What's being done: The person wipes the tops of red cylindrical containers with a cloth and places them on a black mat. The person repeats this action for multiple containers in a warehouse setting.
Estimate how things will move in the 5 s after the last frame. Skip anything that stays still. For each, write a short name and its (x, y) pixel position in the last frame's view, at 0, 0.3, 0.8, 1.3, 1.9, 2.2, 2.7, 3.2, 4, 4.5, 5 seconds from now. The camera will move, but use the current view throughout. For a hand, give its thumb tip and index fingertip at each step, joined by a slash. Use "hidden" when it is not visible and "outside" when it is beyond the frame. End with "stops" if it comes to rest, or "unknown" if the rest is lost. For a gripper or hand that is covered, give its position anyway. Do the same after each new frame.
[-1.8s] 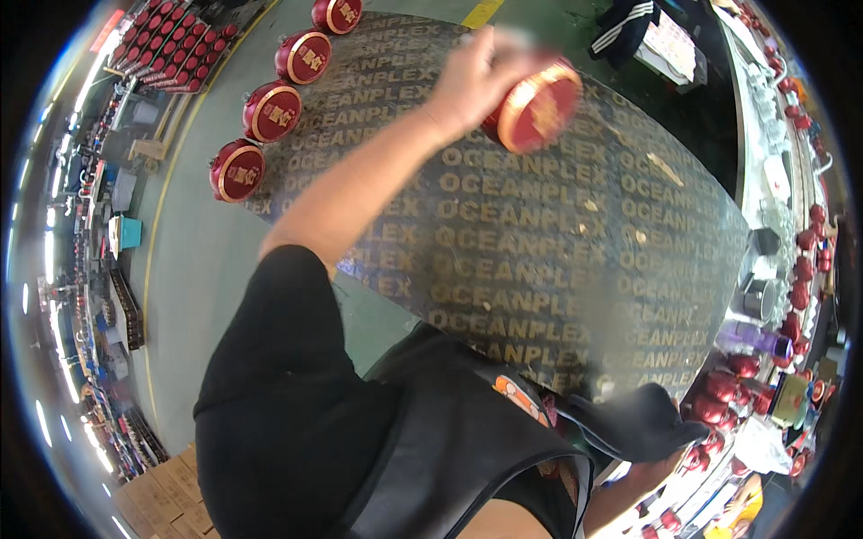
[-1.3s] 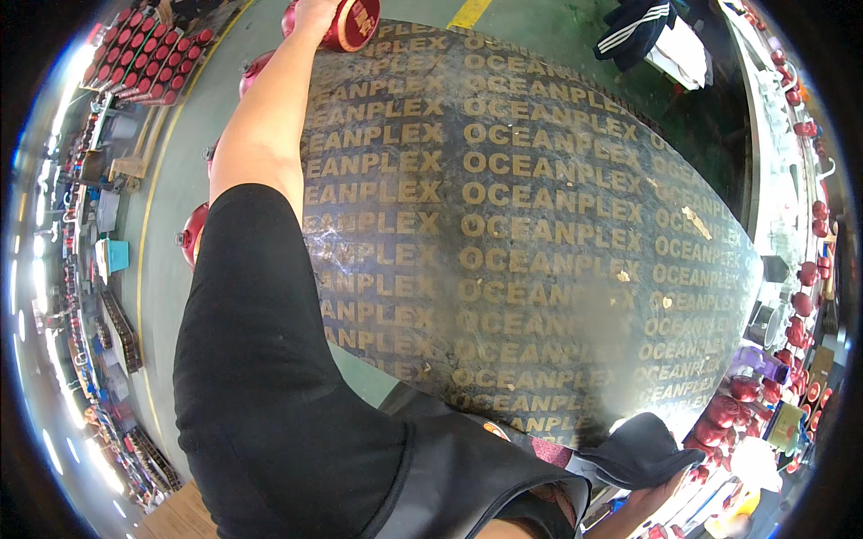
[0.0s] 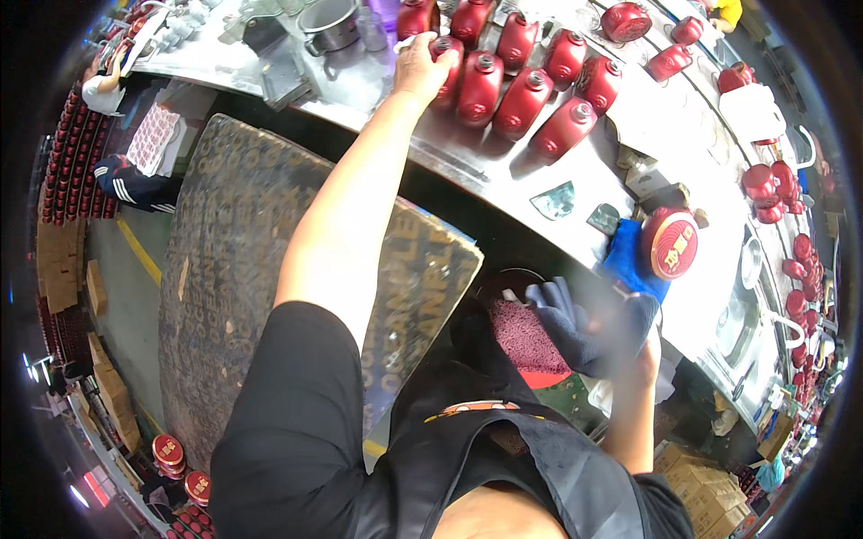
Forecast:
red round bottle with gold rim: (444, 71) (428, 73) (397, 147) (350, 360) (283, 438) (285, 462) (199, 466) (196, 480) stops
red round bottle with gold rim: (479, 89) (479, 89) (479, 89) (479, 89) (479, 89) (479, 89) (479, 89) (479, 89) (479, 89) (477, 86) (447, 114)
dark blue cloth: (588, 327) (614, 313) (543, 258) (460, 309) (404, 420) (377, 428) (405, 382) (328, 398) (398, 409) (624, 347) (584, 284)
small white rag: (405, 46) (409, 42) (309, 100) (228, 376) (194, 442) (202, 469) (180, 473) (183, 484) (133, 419) (454, 56) (385, 117)
left hand: (457, 50)/(437, 33) (440, 49)/(429, 42) (289, 135)/(312, 106) (262, 431)/(247, 370) (208, 472)/(199, 435) (224, 494)/(212, 462) (187, 472)/(181, 464) (184, 480)/(182, 479) (140, 417)/(133, 406) (497, 67)/(481, 54) (378, 85)/(391, 69)
right hand: (650, 321)/(616, 303) (653, 308)/(632, 290) (551, 270)/(564, 234) (450, 297)/(460, 273) (395, 383)/(388, 364) (360, 424)/(374, 400) (397, 377)/(402, 317) (255, 399)/(274, 347) (456, 398)/(441, 350) (661, 356)/(650, 334) (614, 284)/(619, 268)

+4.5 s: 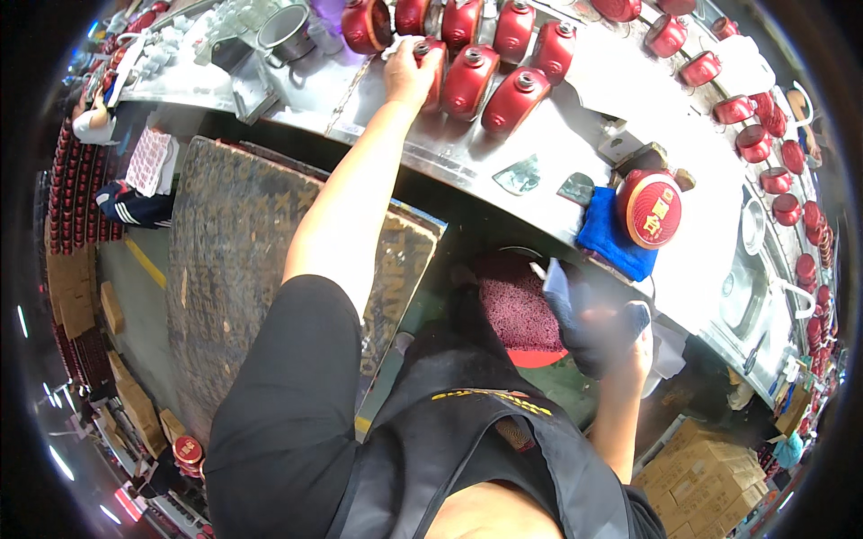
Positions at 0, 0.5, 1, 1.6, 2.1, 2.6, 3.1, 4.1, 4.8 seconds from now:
red round bottle with gold rim: (426, 73) (378, 108) (285, 332) (240, 450) (240, 481) (250, 491) (249, 498) hidden hidden
red round bottle with gold rim: (515, 101) (515, 101) (515, 101) (515, 101) hidden hidden hidden (518, 102) (458, 264)
dark blue cloth: (593, 323) (533, 258) (382, 316) (294, 435) (326, 418) (304, 420) (322, 408) (590, 331) (520, 286)
small white rag: (398, 47) (314, 124) (189, 336) (189, 466) (225, 499) (234, 503) (253, 453) (503, 66) (383, 230)
left hand: (442, 50)/(425, 41) (303, 97)/(318, 78) (200, 386)/(201, 332) (203, 483)/(194, 461) (231, 495)/(225, 492) (238, 500)/(233, 498) (237, 507)/(232, 509) (534, 85)/(521, 69) (372, 263)/(393, 222)
right hand: (634, 332)/(623, 308) (567, 255)/(574, 239) (358, 308)/(370, 254) (256, 426)/(250, 391) (259, 415)/(260, 377) (236, 414)/(246, 382) (266, 398)/(273, 365) (614, 321)/(608, 297) (519, 276)/(531, 228)

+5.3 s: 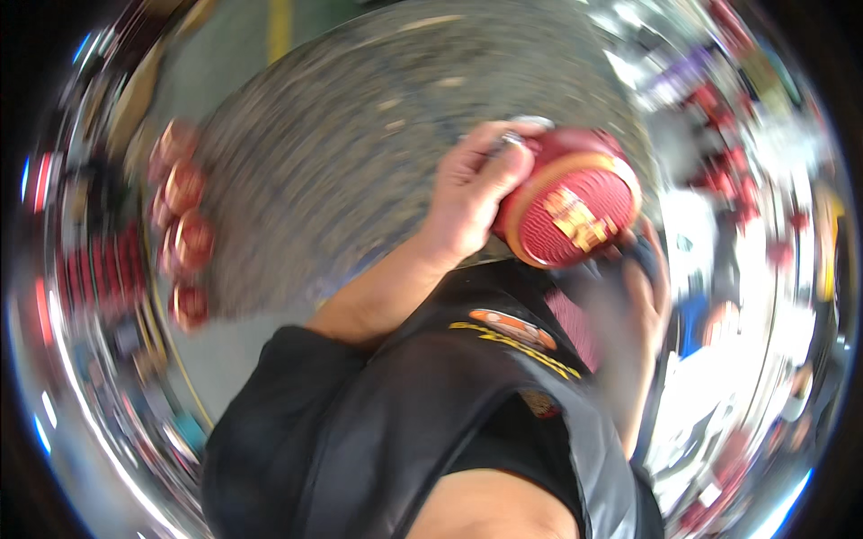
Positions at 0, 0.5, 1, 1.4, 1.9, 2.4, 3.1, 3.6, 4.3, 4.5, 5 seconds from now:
red round bottle with gold rim: (566, 198) (199, 302) stops
red round bottle with gold rim: (711, 176) (711, 176) (711, 176) (711, 176) (711, 176) (711, 173) (732, 197) (718, 184) (305, 77) (211, 118) (193, 131)
dark blue cloth: (614, 276) (540, 247) (484, 241) (543, 272) (682, 299) (705, 296) (724, 234) (717, 232) (676, 235) (660, 215) (657, 221)
small white rag: (530, 124) (175, 306) (178, 301) (313, 212) (715, 103) (720, 147) (744, 157) (593, 64) (261, 56) hidden hidden
left hand: (521, 149)/(541, 127) (186, 303)/(178, 300) (189, 303)/(183, 298) (176, 282)/(164, 278) (713, 100)/(714, 104) (722, 158)/(722, 151) (740, 159)/(735, 156) (716, 132)/(715, 134) (284, 57)/(285, 53) (190, 105)/(189, 104) (175, 119)/(174, 120)
right hand: (635, 263)/(645, 229) (570, 190)/(562, 155) (485, 178)/(493, 154) (603, 223)/(591, 209) (704, 303)/(697, 291) (712, 299)/(714, 296) (736, 225)/(725, 215) (731, 219)/(720, 205) (727, 190)/(717, 179) (694, 162)/(690, 155) (696, 164)/(693, 166)

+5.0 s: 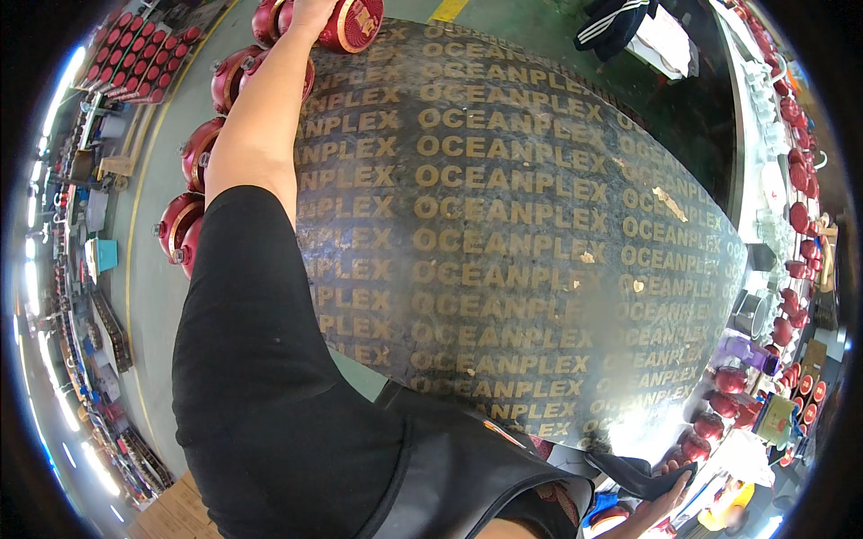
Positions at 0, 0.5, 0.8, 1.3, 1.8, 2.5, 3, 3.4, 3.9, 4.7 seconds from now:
red round bottle with gold rim: (728, 380) (728, 380) (728, 380) (728, 380) (731, 373) (682, 474) (670, 461) (662, 458) (650, 466) (315, 88)
dark blue cloth: (641, 476) (636, 474) (649, 487) (629, 499) (627, 500) (660, 491) (637, 509) (635, 511) (637, 502) (611, 472)
small white rag: hidden hidden hidden hidden hidden (713, 466) (707, 461) (701, 456) (691, 448) (287, 55)
left hand: outside outside outside (745, 387)/(750, 372) (746, 377)/(750, 364) (710, 468)/(711, 461) (704, 446)/(700, 446) (696, 444)/(693, 442) (683, 451)/(685, 444) (301, 57)/(295, 49)
right hand: (689, 474)/(686, 463) (687, 473)/(686, 464) (671, 484)/(670, 475) (637, 516)/(635, 504) (632, 510)/(630, 498) (671, 492)/(675, 478) (653, 515)/(663, 493) (638, 510)/(650, 503) (654, 503)/(655, 488) (661, 469)/(665, 454)

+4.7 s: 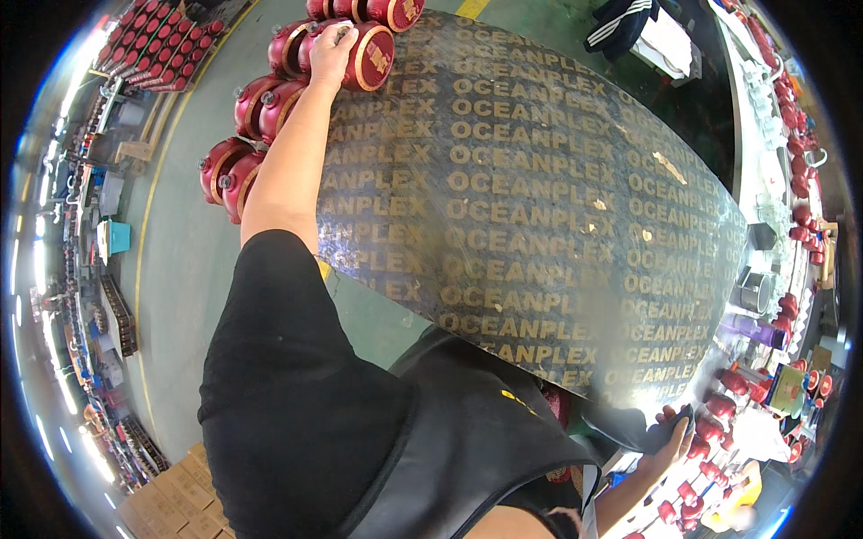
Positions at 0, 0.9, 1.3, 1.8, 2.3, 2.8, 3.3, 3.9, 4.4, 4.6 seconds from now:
dark blue cloth: (634, 427) (631, 425) (633, 423) (635, 420) (643, 416) (642, 411) (638, 416) (645, 436) (631, 470) (620, 474)
small white rag: (343, 27) (284, 23) hidden hidden hidden hidden hidden (327, 21) (747, 380) hidden
left hand: (356, 30)/(349, 24) (327, 22)/(319, 16) (321, 28)/(312, 30) (256, 84)/(246, 81) (253, 87)/(241, 92) (282, 97)/(273, 93) (276, 94)/(269, 92) (366, 38)/(367, 22) (750, 382)/(748, 378) (744, 384)/(752, 372)

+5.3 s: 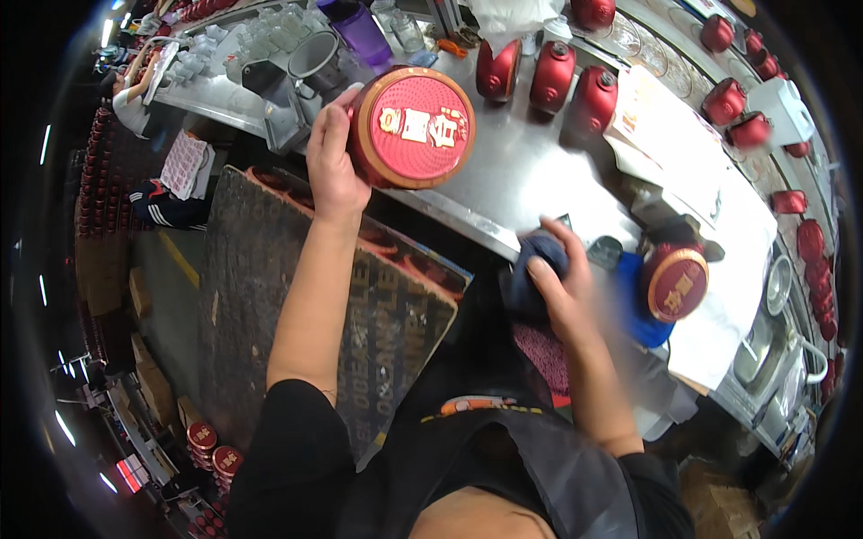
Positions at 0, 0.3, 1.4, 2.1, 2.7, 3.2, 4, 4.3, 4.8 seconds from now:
red round bottle with gold rim: (410, 128) (421, 267) (254, 497) stops
red round bottle with gold rim: (498, 70) (498, 70) (498, 70) (498, 70) (498, 70) (497, 67) (373, 400) (302, 477) (266, 506)
dark blue cloth: (535, 272) (497, 292) (355, 469) (345, 459) (534, 398) (573, 358) (468, 374) (370, 482) (366, 479)
small white rag: hidden hidden (241, 502) (274, 390) (438, 97) (394, 166) (298, 366) (245, 451) (241, 504)
left hand: (332, 107)/(359, 91) (318, 254)/(350, 211) (242, 497)/(239, 495) (246, 497)/(238, 493) (456, 106)/(455, 96) (500, 38)/(487, 31) (299, 404)/(312, 358) (250, 468)/(251, 446) (256, 514)/(249, 501)
right hand: (533, 265)/(545, 227) (485, 289)/(515, 227) (317, 470)/(320, 431) (333, 461)/(333, 436) (537, 393)/(537, 370) (579, 351)/(577, 337) (454, 364)/(458, 321) (345, 498)/(354, 423) (319, 476)/(324, 436)

